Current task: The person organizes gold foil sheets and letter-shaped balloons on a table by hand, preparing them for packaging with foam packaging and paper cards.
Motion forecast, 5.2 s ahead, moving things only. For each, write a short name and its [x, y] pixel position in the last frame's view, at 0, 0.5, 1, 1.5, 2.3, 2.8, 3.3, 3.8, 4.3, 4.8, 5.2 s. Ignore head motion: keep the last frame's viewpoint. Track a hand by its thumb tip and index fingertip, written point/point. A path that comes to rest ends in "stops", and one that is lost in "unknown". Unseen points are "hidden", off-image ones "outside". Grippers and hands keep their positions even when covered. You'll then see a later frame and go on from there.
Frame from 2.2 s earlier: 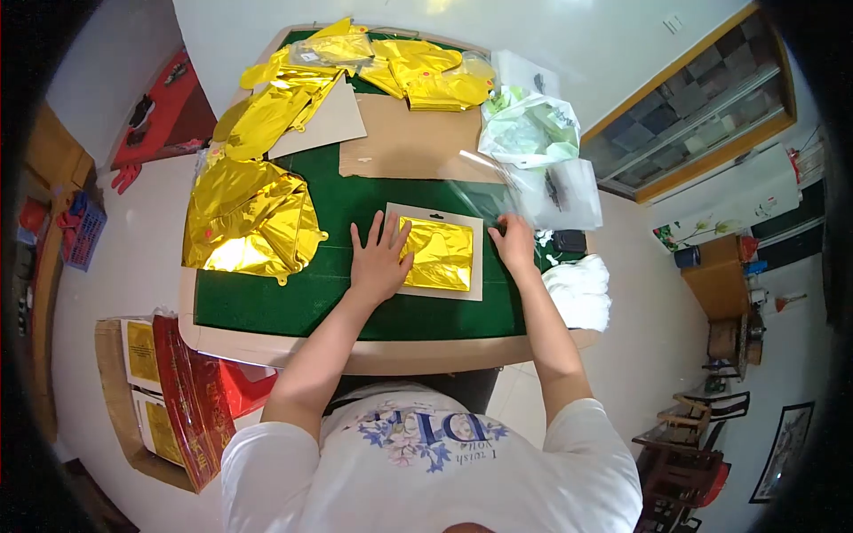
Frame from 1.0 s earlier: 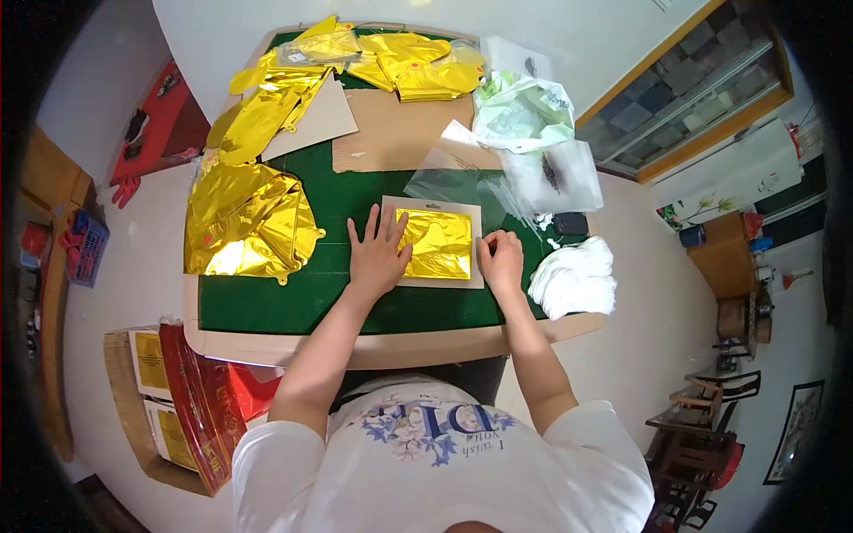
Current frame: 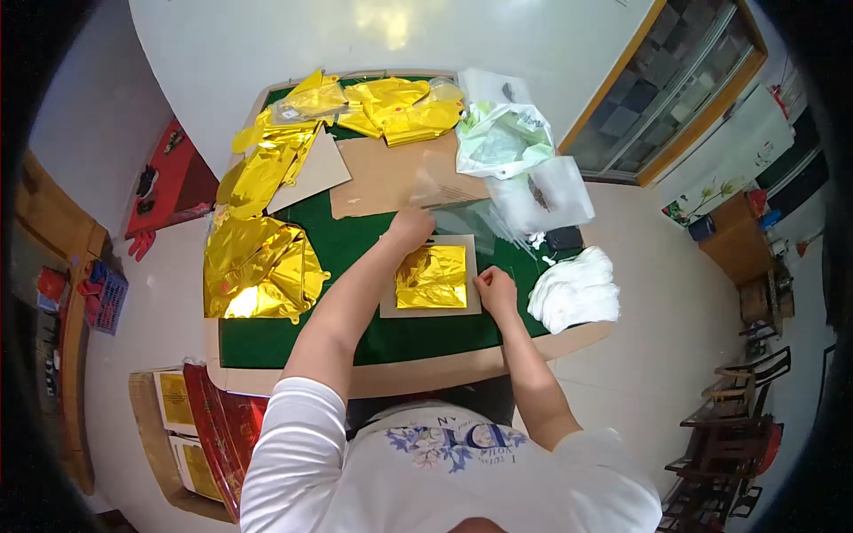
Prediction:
clear plastic packaging sleeve: [449, 200] [415, 204] [415, 205] [415, 208] [409, 214] stops
left hand: [425, 231]/[427, 228] [399, 232]/[394, 229] [398, 229]/[399, 226] [403, 235]/[403, 233] [399, 248]/[400, 243] [437, 238]/[439, 228] [437, 241]/[439, 236] [433, 240]/[434, 238] [384, 260]/[386, 251] [382, 257]/[382, 251] [371, 248]/[368, 239]
right hand: [476, 278]/[483, 280] [479, 280]/[484, 283] [487, 282]/[492, 287] [487, 282]/[492, 286] [476, 271]/[480, 272] [472, 275]/[475, 263] [471, 271]/[475, 263] [433, 298]/[425, 281] [433, 296]/[426, 277] [425, 292]/[421, 267] [462, 243]/[466, 228]

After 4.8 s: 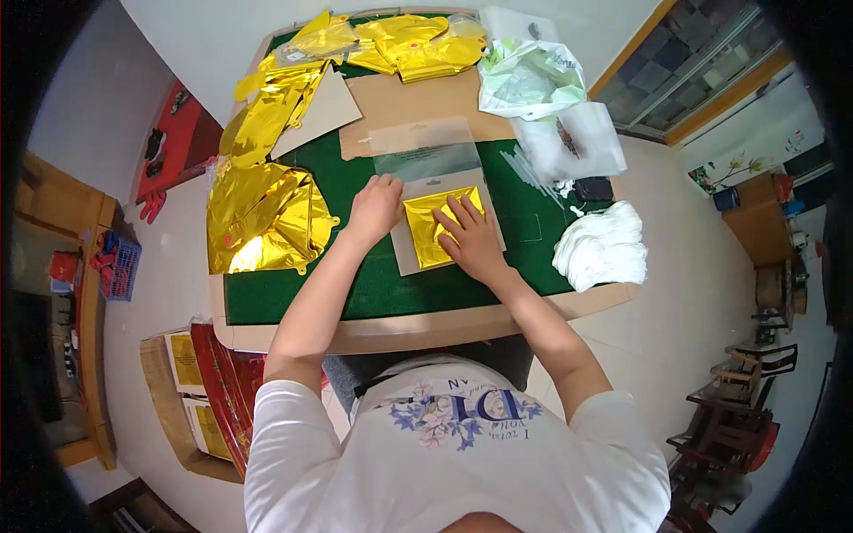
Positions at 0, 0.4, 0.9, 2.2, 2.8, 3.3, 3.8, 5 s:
folded gold foil balloon: [443, 228] [439, 225] [439, 225] [437, 263] [426, 256] [428, 249] [428, 249] [431, 257]
brown paper backing card: [443, 221] [437, 227] [437, 227] [434, 259] [425, 253] [427, 250] [427, 250] [431, 257]
clear plastic packaging sleeve: [425, 155] [423, 154] [428, 160] [434, 227] [427, 230] [427, 229] [425, 226] [429, 233]
left hand: [396, 201]/[395, 193] [384, 191]/[380, 181] [371, 185]/[362, 173] [382, 259]/[385, 261] [390, 282]/[377, 257] [456, 298]/[466, 270] [452, 261]/[465, 240] [373, 276]/[365, 263]
right hand: [443, 239]/[438, 212] [484, 187]/[489, 170] [487, 192]/[484, 194] [493, 259]/[493, 258] [488, 279]/[497, 256] [483, 293]/[490, 266] [490, 285]/[478, 266] [490, 244]/[486, 246]

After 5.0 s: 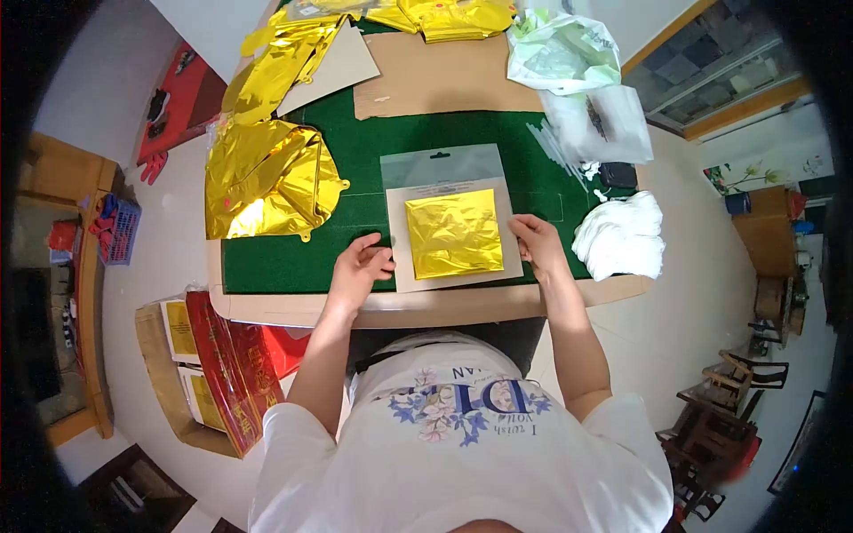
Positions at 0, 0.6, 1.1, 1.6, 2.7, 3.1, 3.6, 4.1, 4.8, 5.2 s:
folded gold foil balloon: [454, 235] [453, 228] [448, 220] [437, 202] [435, 184] [439, 187] [441, 187] [447, 185] [472, 169] [476, 172]
brown paper backing card: [452, 233] [450, 227] [446, 220] [435, 207] [433, 183] [437, 186] [441, 186] [446, 185] [471, 166] [472, 170]
clear plastic packaging sleeve: [446, 204] [447, 200] [441, 197] [431, 184] [433, 170] [437, 173] [441, 174] [446, 175] [472, 162] [475, 165]
left hand: [383, 247]/[375, 231] [397, 249]/[397, 257] [391, 241]/[390, 251] [376, 227]/[380, 221] [420, 215]/[433, 215] [425, 221]/[439, 222] [432, 223]/[443, 224] [439, 230]/[451, 231] [444, 227]/[454, 231] [474, 229]/[478, 224]
right hand: [511, 221]/[506, 223] [506, 237]/[502, 233] [496, 272]/[506, 257] [500, 248]/[500, 235] [491, 235]/[490, 232] [470, 244]/[474, 237] [440, 237]/[444, 233] [437, 231]/[444, 224] [461, 217]/[466, 212] [528, 228]/[530, 228]

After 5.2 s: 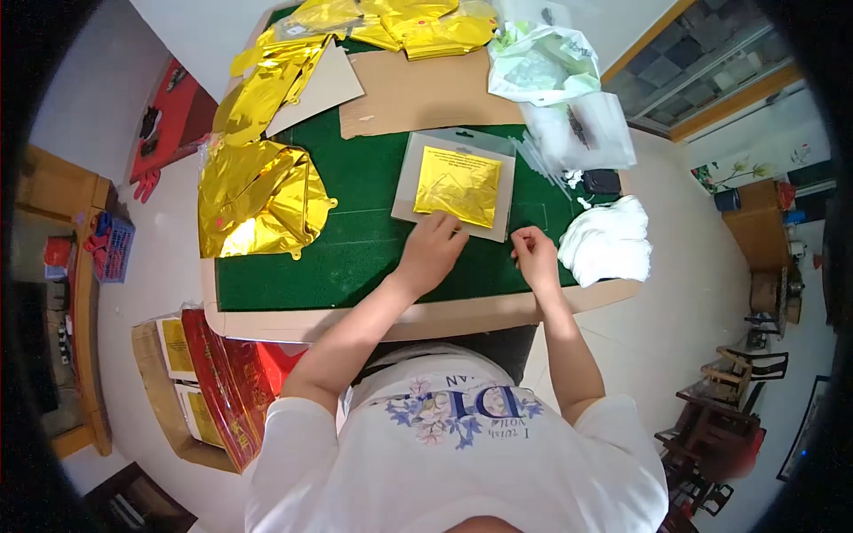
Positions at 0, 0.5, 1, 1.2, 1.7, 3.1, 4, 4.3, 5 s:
clear plastic packaging sleeve: [457, 180] [459, 180] [458, 172] [459, 169] [462, 168] [447, 189] [456, 195] stops
left hand: [459, 243]/[462, 237] [476, 244]/[480, 236] [486, 233]/[486, 228] [487, 223]/[487, 220] [495, 214]/[496, 211] [489, 225]/[488, 223] [406, 232]/[408, 223] [428, 270]/[433, 256] [450, 282]/[457, 265]
right hand: [512, 238]/[515, 239] [504, 244]/[513, 236] [508, 229]/[509, 225] [509, 226]/[506, 225] [499, 210]/[492, 215] [487, 229]/[480, 241] [460, 240]/[450, 251] [465, 262]/[462, 259] [461, 250]/[452, 236]

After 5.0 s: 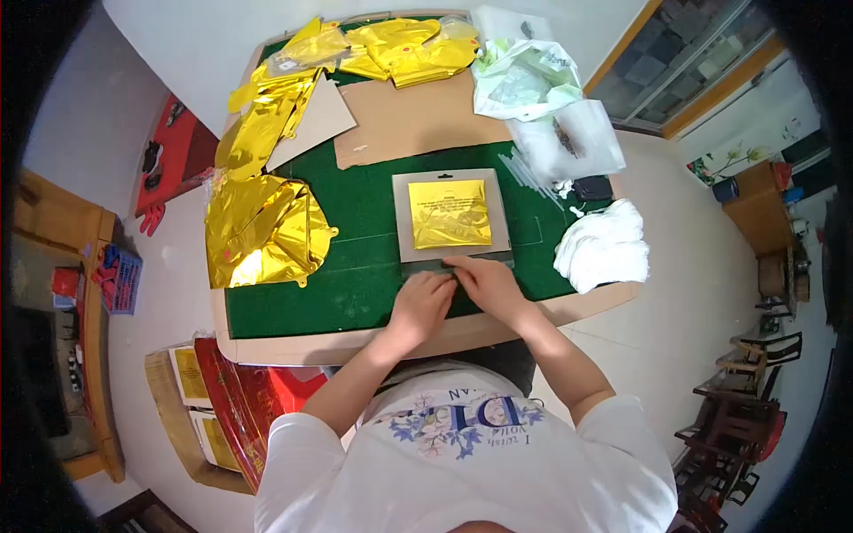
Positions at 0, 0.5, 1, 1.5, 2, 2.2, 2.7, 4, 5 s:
thin clear plastic straw: hidden hidden hidden [524, 230] [497, 257] hidden hidden hidden hidden
left hand: [449, 300]/[455, 283] [461, 258]/[469, 225] [474, 250]/[475, 216] [474, 248]/[473, 217] [471, 250]/[472, 216] [470, 251]/[472, 217] [474, 249]/[472, 212] [476, 254]/[475, 217] [468, 255]/[473, 230]
right hand: [457, 268]/[448, 255] [504, 263]/[498, 256] [544, 221]/[540, 214] [529, 246]/[535, 249] [497, 268]/[505, 271] [499, 254]/[510, 253] [493, 253]/[504, 256] [514, 247]/[522, 251] [488, 250]/[495, 222]

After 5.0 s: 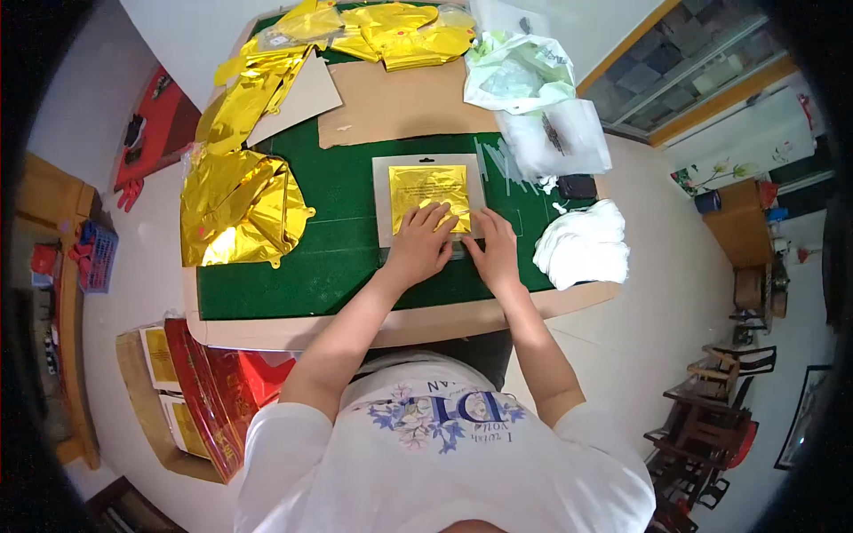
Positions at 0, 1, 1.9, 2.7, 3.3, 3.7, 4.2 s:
thin adhesive liner strip: hidden hidden hidden [476, 238] [290, 237] [204, 240] [135, 244]
left hand: [447, 244]/[454, 219] [485, 247]/[486, 242] [477, 251]/[480, 240] [461, 256]/[464, 247] [114, 278]/[114, 281] [177, 260]/[176, 259] [153, 261]/[151, 256]
right hand: [468, 240]/[477, 212] [489, 224]/[487, 233] stops

